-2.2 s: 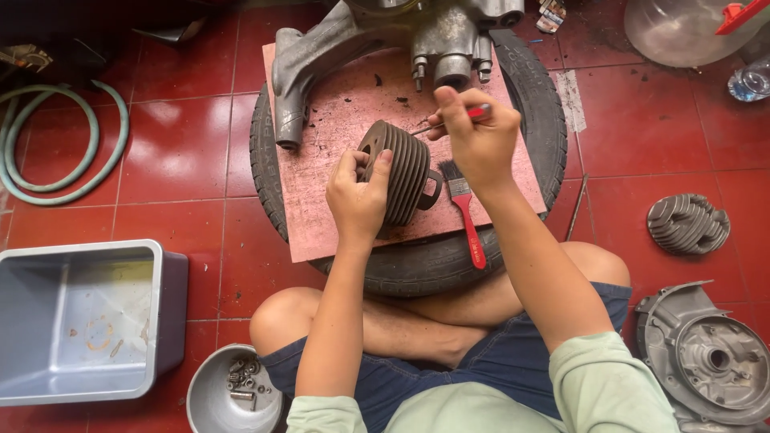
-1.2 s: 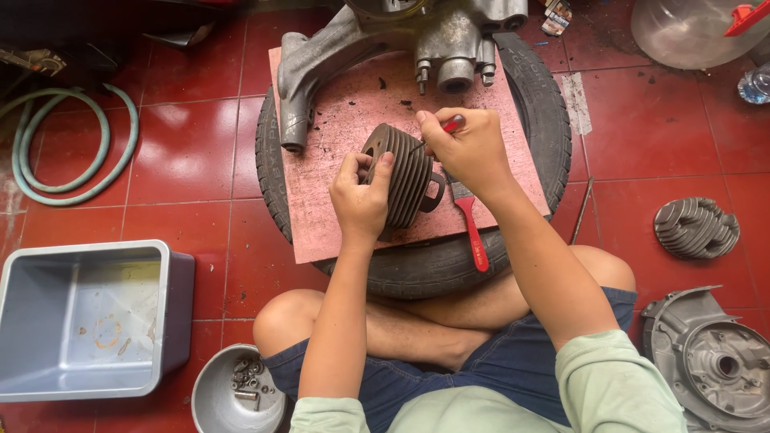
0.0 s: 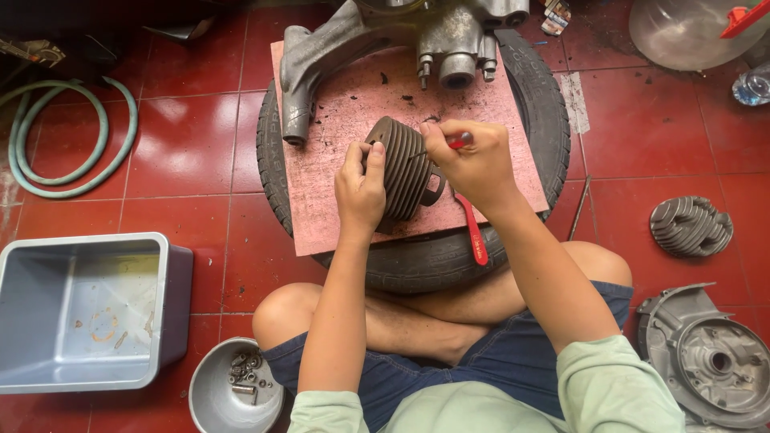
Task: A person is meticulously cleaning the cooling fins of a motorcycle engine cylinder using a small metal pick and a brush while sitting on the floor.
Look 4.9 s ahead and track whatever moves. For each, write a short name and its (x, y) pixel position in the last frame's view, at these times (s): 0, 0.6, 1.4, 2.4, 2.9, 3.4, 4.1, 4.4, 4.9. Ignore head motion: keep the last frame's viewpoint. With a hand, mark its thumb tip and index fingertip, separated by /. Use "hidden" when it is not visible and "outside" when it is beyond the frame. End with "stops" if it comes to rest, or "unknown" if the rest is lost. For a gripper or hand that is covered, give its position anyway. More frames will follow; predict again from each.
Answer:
red-handled metal pick: (440, 148) (439, 164) (416, 182) (427, 179) (436, 187) (438, 203) (432, 204) (430, 206) (430, 196)
right hand: (417, 135)/(429, 160) (414, 151)/(428, 174) (396, 163)/(415, 185) (406, 161)/(423, 184) (417, 167)/(431, 191) (417, 182)/(433, 211) (418, 184)/(426, 211) (418, 187)/(425, 217) (418, 171)/(430, 204)

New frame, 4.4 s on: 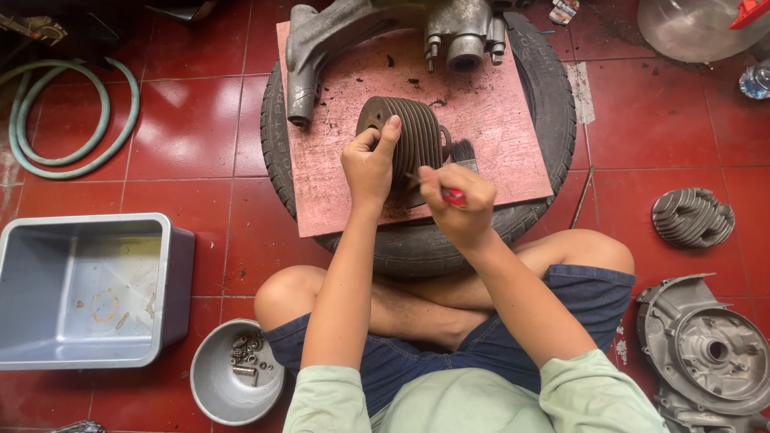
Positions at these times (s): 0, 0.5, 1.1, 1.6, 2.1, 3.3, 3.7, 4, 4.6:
red-handled metal pick: (436, 188) (436, 177) (434, 177) (438, 172) (428, 171) (427, 163) (431, 163) (428, 166) (431, 172)
left hand: (397, 123)/(392, 155) (396, 122)/(392, 154) (397, 122)/(392, 156) (369, 121)/(390, 145) (378, 125)/(391, 150) stops
right hand: (424, 168)/(430, 199) (424, 151)/(435, 185) (424, 147)/(435, 182) (423, 147)/(433, 182) (414, 148)/(432, 176) (413, 141)/(428, 175) (419, 139)/(434, 175) (414, 142)/(431, 177) (416, 149)/(431, 179)

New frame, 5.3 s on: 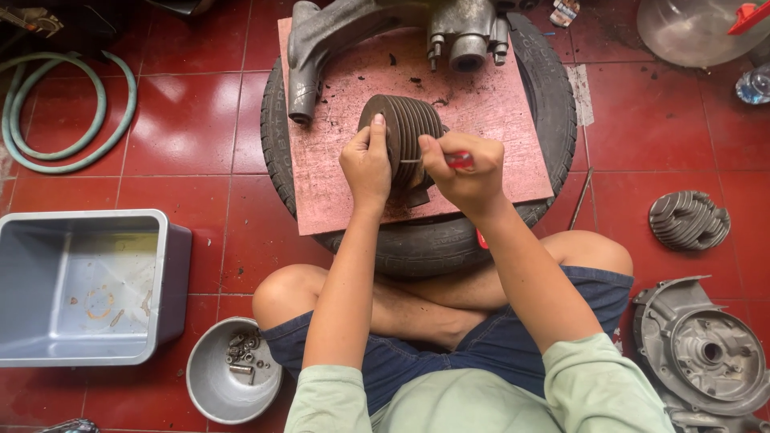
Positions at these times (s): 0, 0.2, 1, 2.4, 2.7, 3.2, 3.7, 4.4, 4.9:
red-handled metal pick: (437, 160) (437, 173) (437, 162) (434, 174) (434, 184) (426, 190) (445, 178) (445, 141) (454, 172)
left hand: (380, 121)/(391, 152) (380, 121)/(390, 152) (382, 123)/(391, 152) (380, 122)/(392, 156) (399, 126)/(370, 109) (411, 123)/(385, 87) (404, 109)/(367, 90) (418, 123)/(384, 93) (418, 132)/(398, 91)
right hand: (424, 137)/(438, 172) (425, 144)/(443, 180) (426, 140)/(437, 174) (417, 153)/(430, 188) (420, 159)/(431, 191) (413, 167)/(427, 196) (432, 154)/(436, 186) (429, 126)/(434, 162) (454, 142)/(451, 180)

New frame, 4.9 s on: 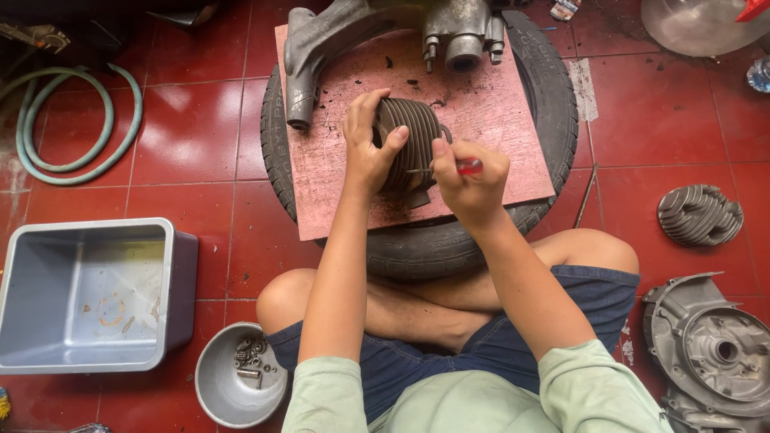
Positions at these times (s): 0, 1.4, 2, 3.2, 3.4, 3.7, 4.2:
red-handled metal pick: (445, 168) (427, 129) (437, 128) (419, 152) (429, 138) (453, 140) (413, 131)
left hand: (411, 131)/(390, 91) (362, 142)/(381, 146) stops
right hand: (444, 139)/(442, 177) (406, 106)/(422, 139) (429, 95)/(434, 136) (403, 128)/(417, 158) (406, 121)/(422, 153) (426, 113)/(436, 151) (394, 106)/(415, 139)

